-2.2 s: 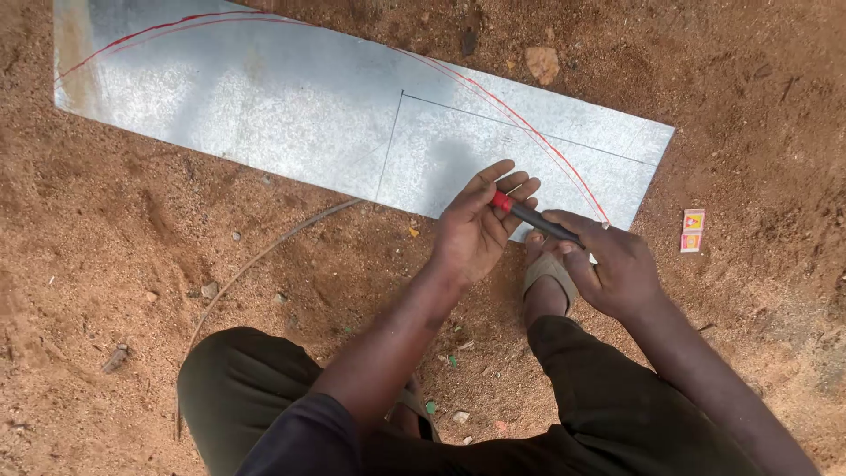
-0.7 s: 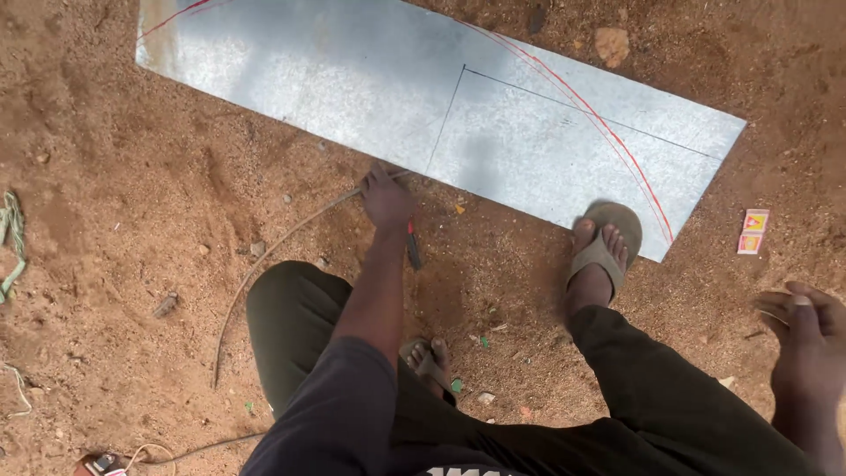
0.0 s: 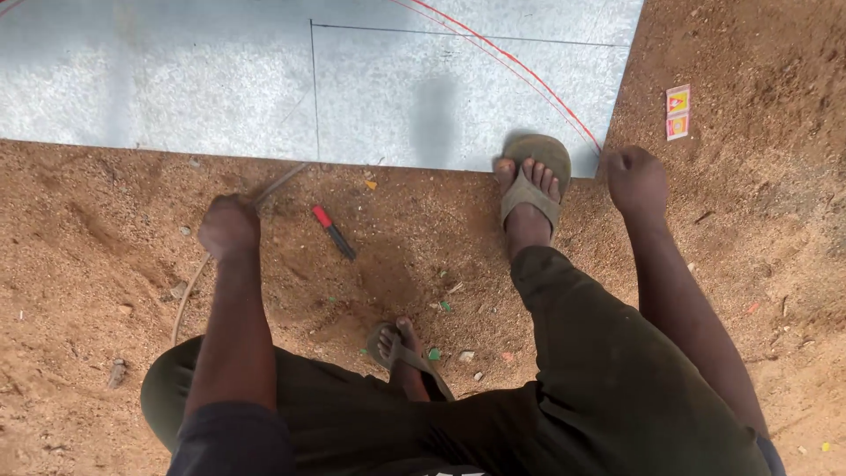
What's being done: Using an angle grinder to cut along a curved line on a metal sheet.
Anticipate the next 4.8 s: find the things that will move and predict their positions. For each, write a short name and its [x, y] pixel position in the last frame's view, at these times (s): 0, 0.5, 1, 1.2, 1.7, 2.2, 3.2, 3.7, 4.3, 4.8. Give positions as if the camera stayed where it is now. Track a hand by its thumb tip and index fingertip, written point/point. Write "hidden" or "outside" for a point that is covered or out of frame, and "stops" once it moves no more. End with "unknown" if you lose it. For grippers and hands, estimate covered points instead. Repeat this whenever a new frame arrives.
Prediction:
red angle grinder: hidden hidden hidden hidden outside outside [699, 211] [750, 212] [692, 247] [691, 255]
left hand: [244, 204]/[236, 219] [385, 223]/[376, 185] [377, 272]/[355, 229] [355, 329]/[336, 273] [348, 293]/[327, 240] [624, 273]/[624, 213] [632, 304]/[636, 225] [647, 295]/[653, 274] [419, 197]/[358, 136] [419, 201]/[356, 135]

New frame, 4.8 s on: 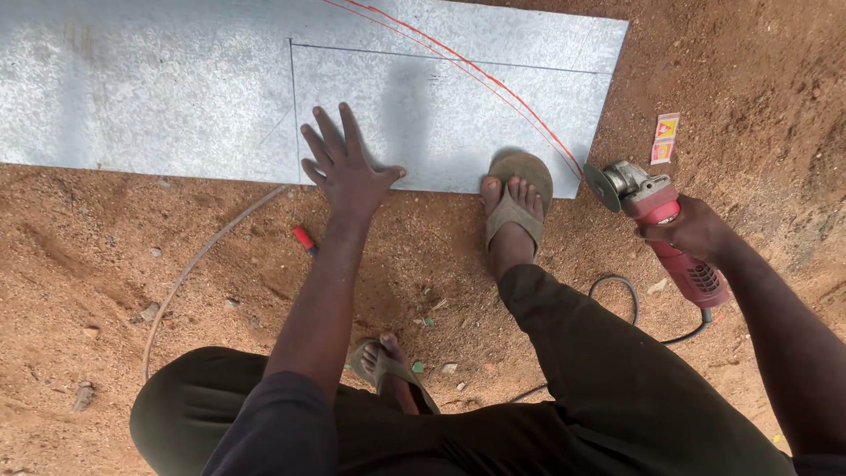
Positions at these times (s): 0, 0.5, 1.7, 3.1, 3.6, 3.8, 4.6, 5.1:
red angle grinder: [666, 227] [667, 226] [672, 222] [670, 207] stops
left hand: [405, 175]/[341, 105] [404, 175]/[341, 105] [405, 175]/[340, 107] [363, 157]/[267, 114] stops
right hand: [641, 236]/[653, 219] [641, 235]/[650, 217] [643, 232]/[657, 214] [643, 220]/[661, 201] [645, 223]/[664, 204] stops

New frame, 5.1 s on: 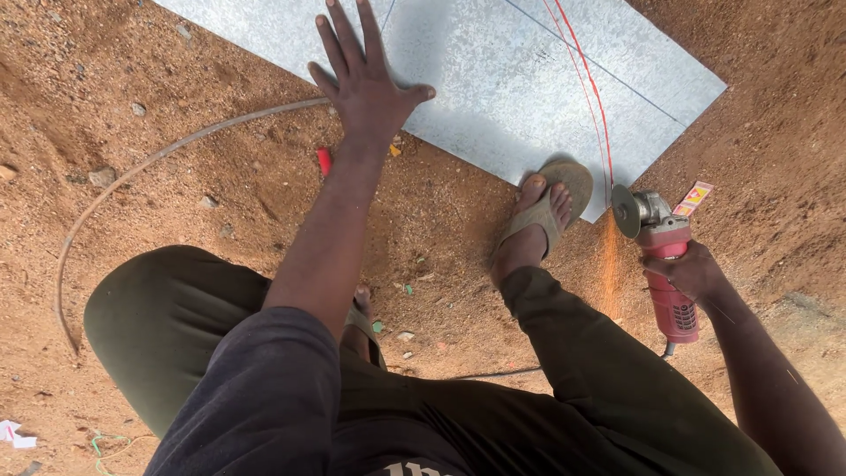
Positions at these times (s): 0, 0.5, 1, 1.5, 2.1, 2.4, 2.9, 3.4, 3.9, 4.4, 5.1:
red angle grinder: [666, 259] [665, 259] [665, 257] [664, 256] [674, 290] [673, 271] [672, 263] [671, 257] [672, 255] [678, 269] [677, 253]
right hand: [644, 265]/[653, 258] [642, 264]/[654, 258] [642, 262]/[651, 257] [642, 261]/[651, 252] [650, 287]/[660, 277] [653, 277]/[659, 268] [648, 267]/[663, 259] [647, 261]/[659, 254] [649, 259]/[660, 254] [654, 273]/[662, 265] [654, 257]/[667, 247]

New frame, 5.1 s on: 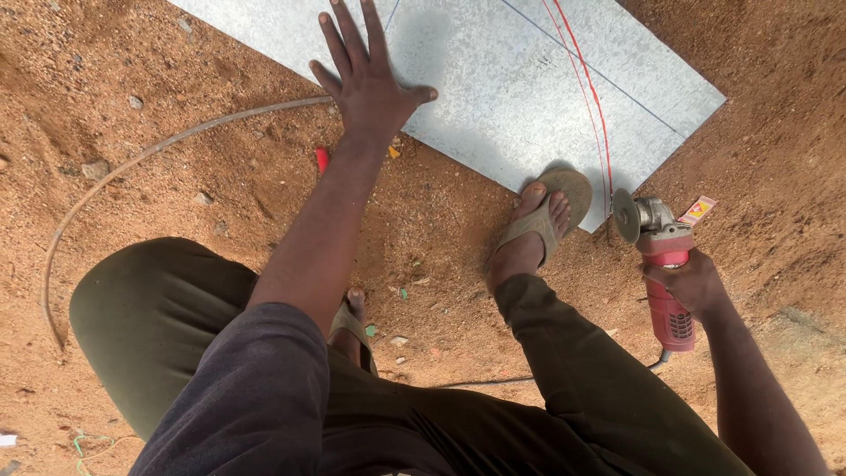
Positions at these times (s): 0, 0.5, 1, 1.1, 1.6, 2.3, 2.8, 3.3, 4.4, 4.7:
red angle grinder: [666, 268] [670, 264] [669, 258] [668, 257] [665, 251] [667, 245] [668, 241] [671, 238] stops
left hand: [433, 94]/outside [432, 96]/outside [430, 97]/[359, 4] [430, 98]/[360, 6] [431, 99]/[360, 7] [432, 103]/[361, 12] [431, 105]/[361, 15] [430, 105]/[362, 21] [429, 102]/[368, 31] [430, 101]/[368, 30]
right hand: [644, 271]/[657, 262] [646, 267]/[660, 258] [645, 263]/[658, 252] [643, 261]/[656, 252] [642, 257]/[653, 248] [641, 250]/[654, 241] [643, 249]/[659, 241] [646, 246]/[662, 238] [642, 239]/[651, 231] [643, 239]/[652, 231]

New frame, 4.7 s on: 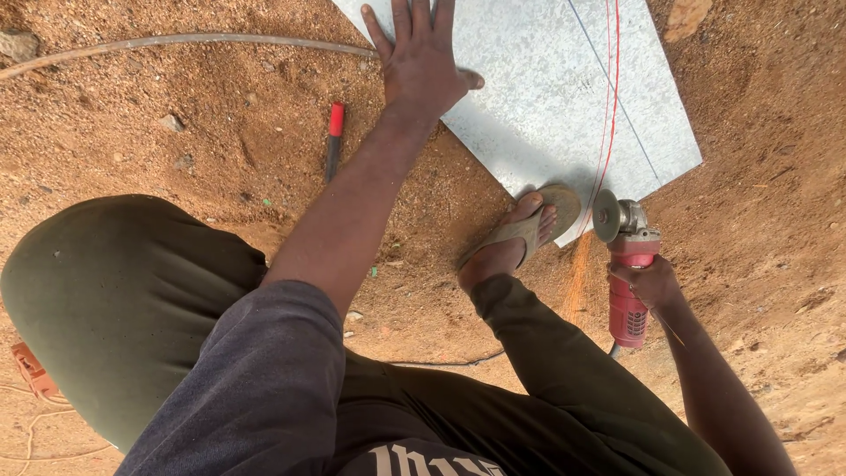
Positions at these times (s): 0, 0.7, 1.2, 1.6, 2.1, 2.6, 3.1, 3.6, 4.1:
red angle grinder: [632, 268] [630, 282] [611, 289] [629, 293] [623, 286] [623, 285] [619, 285] [620, 283] [624, 275]
right hand: [613, 268]/[619, 263] [609, 282]/[617, 275] [596, 301]/[603, 293] [613, 292]/[618, 284] [606, 285]/[611, 279] [603, 285]/[613, 279] [600, 284]/[607, 280] [601, 283]/[609, 281] [605, 278]/[613, 273]

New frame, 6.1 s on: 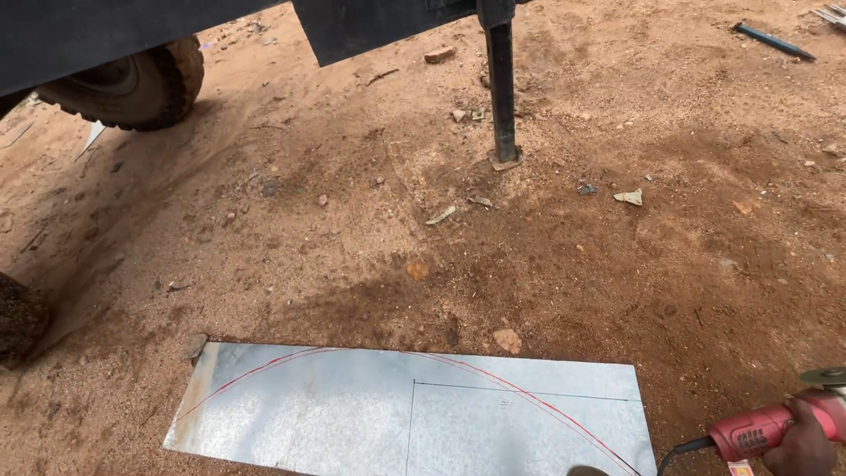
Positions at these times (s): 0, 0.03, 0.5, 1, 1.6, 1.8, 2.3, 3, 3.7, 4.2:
red angle grinder: [796, 420] [793, 417] [806, 405] [772, 414] [775, 377] [724, 362] [684, 420] [689, 426] [683, 419] [674, 418]
left hand: outside/[607, 435] [593, 470]/[593, 430] [532, 472]/[529, 437] unknown
right hand: [795, 408]/[818, 397] [788, 411]/[811, 397] [813, 385]/[816, 396] [776, 367]/[768, 366] [762, 353]/[756, 351] [708, 354]/[713, 345] [663, 433]/[670, 406] [667, 443]/[676, 414] [661, 437]/[672, 407] [654, 435]/[663, 406]

